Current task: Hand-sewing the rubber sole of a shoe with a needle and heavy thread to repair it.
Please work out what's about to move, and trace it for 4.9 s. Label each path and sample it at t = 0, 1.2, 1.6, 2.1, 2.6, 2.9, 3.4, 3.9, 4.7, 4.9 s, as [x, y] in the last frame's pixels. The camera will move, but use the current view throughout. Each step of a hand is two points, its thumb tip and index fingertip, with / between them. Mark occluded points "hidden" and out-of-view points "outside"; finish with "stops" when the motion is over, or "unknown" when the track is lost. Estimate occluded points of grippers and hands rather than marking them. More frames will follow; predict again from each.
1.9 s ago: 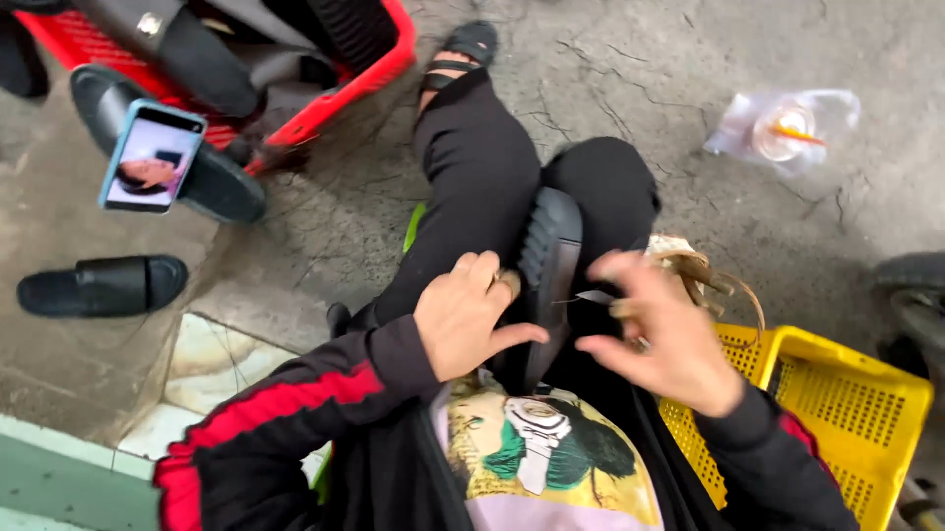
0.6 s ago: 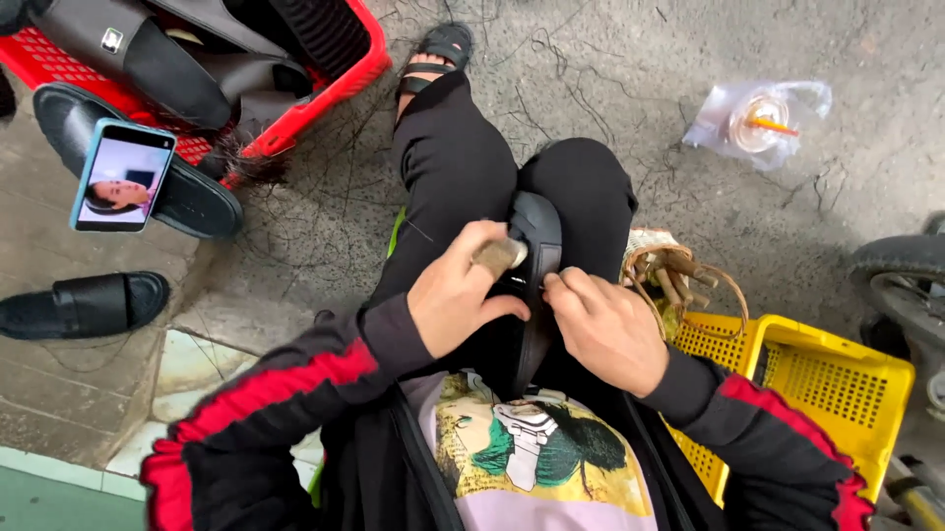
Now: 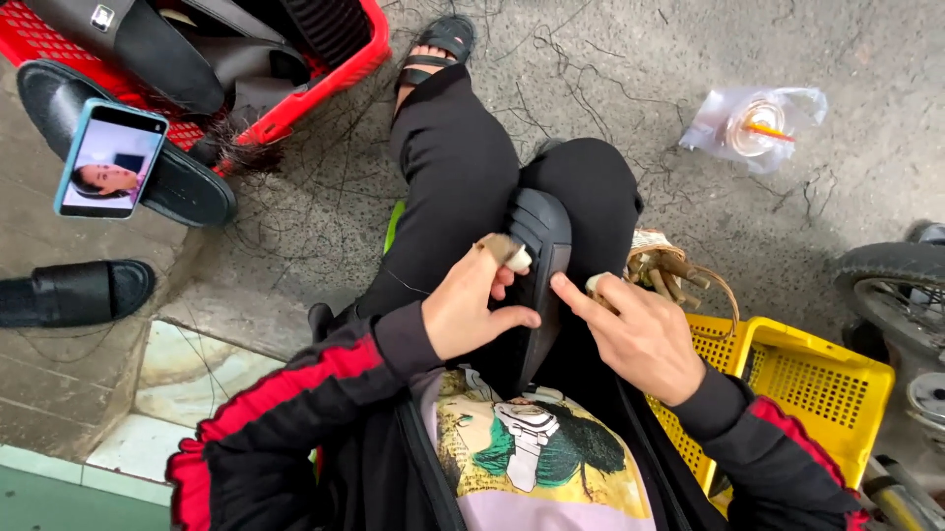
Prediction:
wooden-handled sewing awl: hidden [595, 321] [607, 318] [625, 315] [581, 327] [576, 291] [560, 281] [560, 288] [620, 297] [588, 301]
heavy black thread: hidden [580, 302] [583, 299] [587, 296] [520, 226] hidden hidden hidden [583, 297] [579, 291]
left hand: [539, 321]/[522, 266] [548, 302]/[544, 317] [541, 319]/[528, 324] [530, 313]/[500, 277] [503, 98]/[485, 142] [521, 269]/[525, 216] [549, 298]/[528, 251] [520, 295]/[517, 267] [565, 313]/[538, 315] [570, 314]/[553, 320]
right hand: [584, 302]/[558, 282] [615, 330]/[590, 312] [708, 323]/[660, 289] [642, 336]/[660, 281] [574, 311]/[564, 295] [601, 296]/[565, 275] [577, 299]/[558, 277] [561, 301]/[563, 276] [622, 306]/[609, 292] [599, 305]/[590, 294]

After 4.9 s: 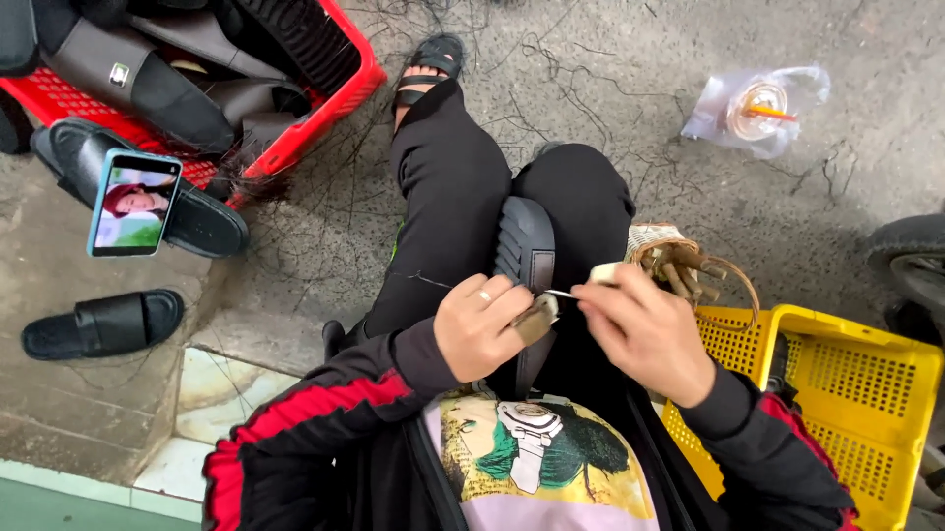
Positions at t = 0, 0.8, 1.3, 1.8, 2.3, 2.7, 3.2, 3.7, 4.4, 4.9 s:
dark slide sandal with black rubber sole: [526, 280] [523, 297] [523, 297] [528, 300] [534, 292] [534, 285] [539, 292] [539, 294] [539, 294] [532, 302]
wooden-handled sewing awl: [576, 298] [610, 324] [565, 283] [545, 276] [551, 279] [590, 320] [611, 303] [601, 318] [569, 273] hidden
heavy black thread: [564, 289] hidden hidden hidden hidden [579, 293] [567, 263] [570, 257] [575, 248] hidden
left hand: [553, 312]/[537, 319] [509, 227]/[519, 261] [467, 228]/[483, 184] [535, 290]/[511, 234] [509, 284]/[498, 249] [539, 296]/[526, 305] [544, 314]/[508, 293] [557, 226]/[573, 264] [524, 280]/[508, 227] [536, 295]/[513, 245]
right hand: [588, 301]/[578, 292] [577, 309]/[562, 304] [594, 286]/[553, 268] [555, 280]/[542, 265] [561, 285]/[551, 263] [619, 325]/[581, 303] [607, 310]/[610, 276] [587, 310]/[581, 306] [595, 280]/[556, 258] [560, 282]/[541, 267]

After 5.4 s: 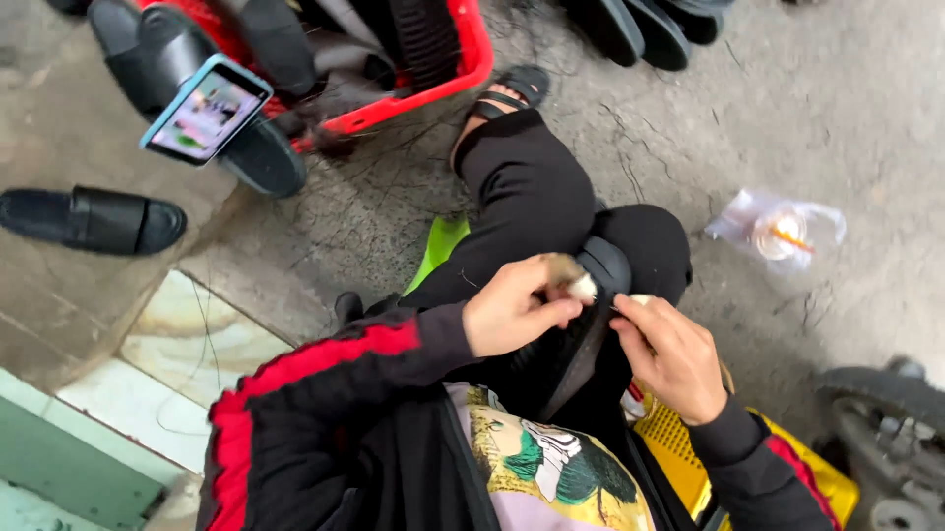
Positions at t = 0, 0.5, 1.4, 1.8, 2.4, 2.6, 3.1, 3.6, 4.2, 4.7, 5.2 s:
dark slide sandal with black rubber sole: [588, 322] [579, 315] [579, 341] [572, 359] [563, 388] [582, 322] [597, 321] [593, 324] [592, 320] [597, 311] [593, 320]
wooden-handled sewing awl: hidden hidden hidden hidden [678, 344] [684, 342] [697, 337] [656, 305] [641, 299] [624, 288] [634, 304]
heavy black thread: hidden hidden hidden hidden hidden [623, 324] [631, 319] [587, 276] hidden hidden hidden
left hand: [581, 306]/[587, 290] [572, 307]/[567, 279] [604, 311]/[597, 318] [615, 340]/[611, 330] [620, 370]/[615, 300] [600, 329]/[553, 314] [598, 314]/[580, 282] [537, 202]/[549, 160] [603, 315]/[604, 259] [600, 311]/[577, 284] [595, 297]/[596, 264]
right hand: [616, 322]/[615, 296] [621, 315]/[607, 294] [654, 360]/[646, 323] [636, 343]/[636, 346] [662, 347]/[656, 341] [670, 347]/[672, 352] [671, 333]/[661, 334] [677, 314]/[661, 288] [671, 310]/[643, 289] [632, 293]/[627, 277] [666, 314]/[637, 287]

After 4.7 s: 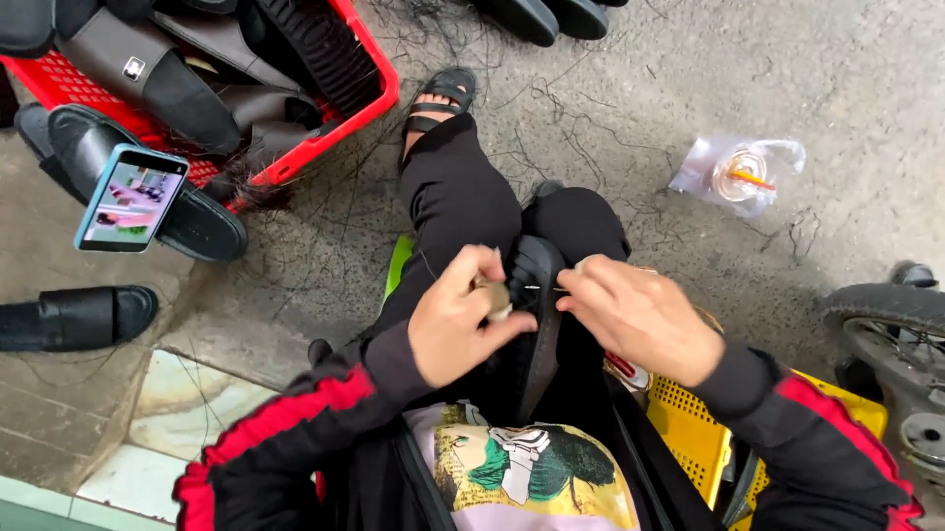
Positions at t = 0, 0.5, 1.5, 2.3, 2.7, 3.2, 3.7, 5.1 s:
dark slide sandal with black rubber sole: [534, 322] [537, 329] [544, 325] [551, 336] [549, 339] [542, 337] stops
wooden-handled sewing awl: [558, 292] [570, 306] [597, 337] [588, 326] [616, 311] [591, 319] [604, 319] [584, 325]
heavy black thread: hidden hidden [573, 328] hidden hidden hidden hidden [504, 267]
left hand: [535, 323]/[508, 300] [535, 305]/[528, 273] [552, 335]/[542, 334] [540, 347]/[540, 364] [543, 322]/[550, 337] [504, 310]/[521, 323] [511, 314]/[535, 328] [434, 195]/[445, 148]
right hand: [568, 295]/[559, 279] [606, 308]/[571, 288] [619, 339]/[600, 331] [599, 307]/[582, 285] [589, 307]/[584, 279] [570, 319]/[571, 292] [572, 316]/[574, 297] [606, 327]/[572, 301]

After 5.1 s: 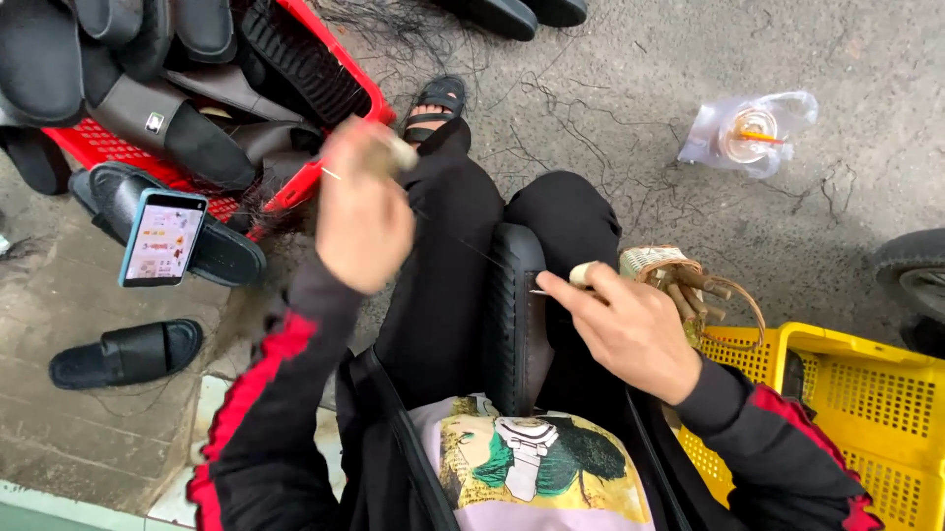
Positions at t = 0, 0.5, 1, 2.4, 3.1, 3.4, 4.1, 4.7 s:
dark slide sandal with black rubber sole: [517, 316] [514, 317] [507, 317] [513, 352] [512, 362] [509, 347] [500, 336] [513, 325]
wooden-handled sewing awl: [558, 295] [548, 284] [533, 281] hidden [575, 296] [570, 318] [578, 328] [586, 299]
heavy black thread: [472, 248] hidden hidden hidden hidden hidden hidden [528, 281]
left hand: [396, 188]/[396, 142] [525, 302]/[498, 255] [509, 311]/[474, 290] [523, 296]/[534, 297] [524, 300]/[512, 293] [507, 282]/[499, 249] [440, 285]/[480, 286] [493, 302]/[467, 260]
right hand: [581, 295]/[541, 272] [571, 297]/[533, 273] [536, 295]/[535, 279] [567, 292]/[567, 287] [547, 283]/[548, 268] [539, 301]/[536, 299] [551, 315]/[545, 323] [554, 284]/[555, 278]

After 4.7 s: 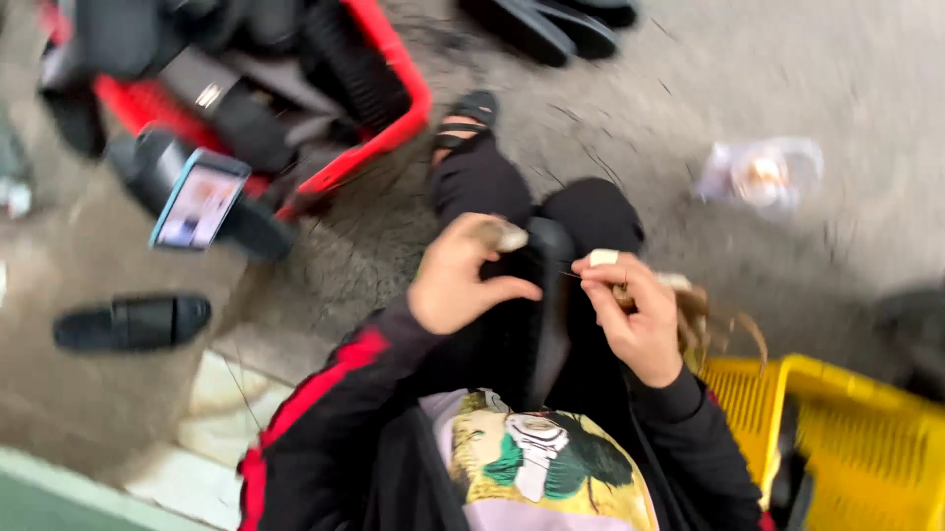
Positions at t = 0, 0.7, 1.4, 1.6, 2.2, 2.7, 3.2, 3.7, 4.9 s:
dark slide sandal with black rubber sole: [543, 316] [553, 307] [550, 312] [546, 313] [537, 318] [537, 318] [544, 304] [540, 294] [512, 356]
wooden-handled sewing awl: [620, 295] [623, 328] hidden hidden hidden hidden hidden hidden hidden
red-handled thread snips: hidden [644, 342] [650, 310] [602, 278] [602, 276] [550, 292] [656, 347] [619, 335] hidden
left hand: [531, 288]/[508, 247] [591, 270]/[584, 260] [586, 259]/[582, 247] [585, 255]/[576, 244] [539, 246]/[540, 206] [525, 283]/[509, 276] [582, 365]/[554, 276] [554, 345]/[539, 259] [474, 290]/[514, 301]
right hand: [590, 279]/[592, 272] [639, 352]/[651, 341] [658, 322]/[667, 287] [592, 287]/[611, 256] [597, 281]/[605, 255] [589, 266]/[581, 266] [651, 355]/[657, 344] [617, 352]/[625, 343] [640, 365]/[620, 350]

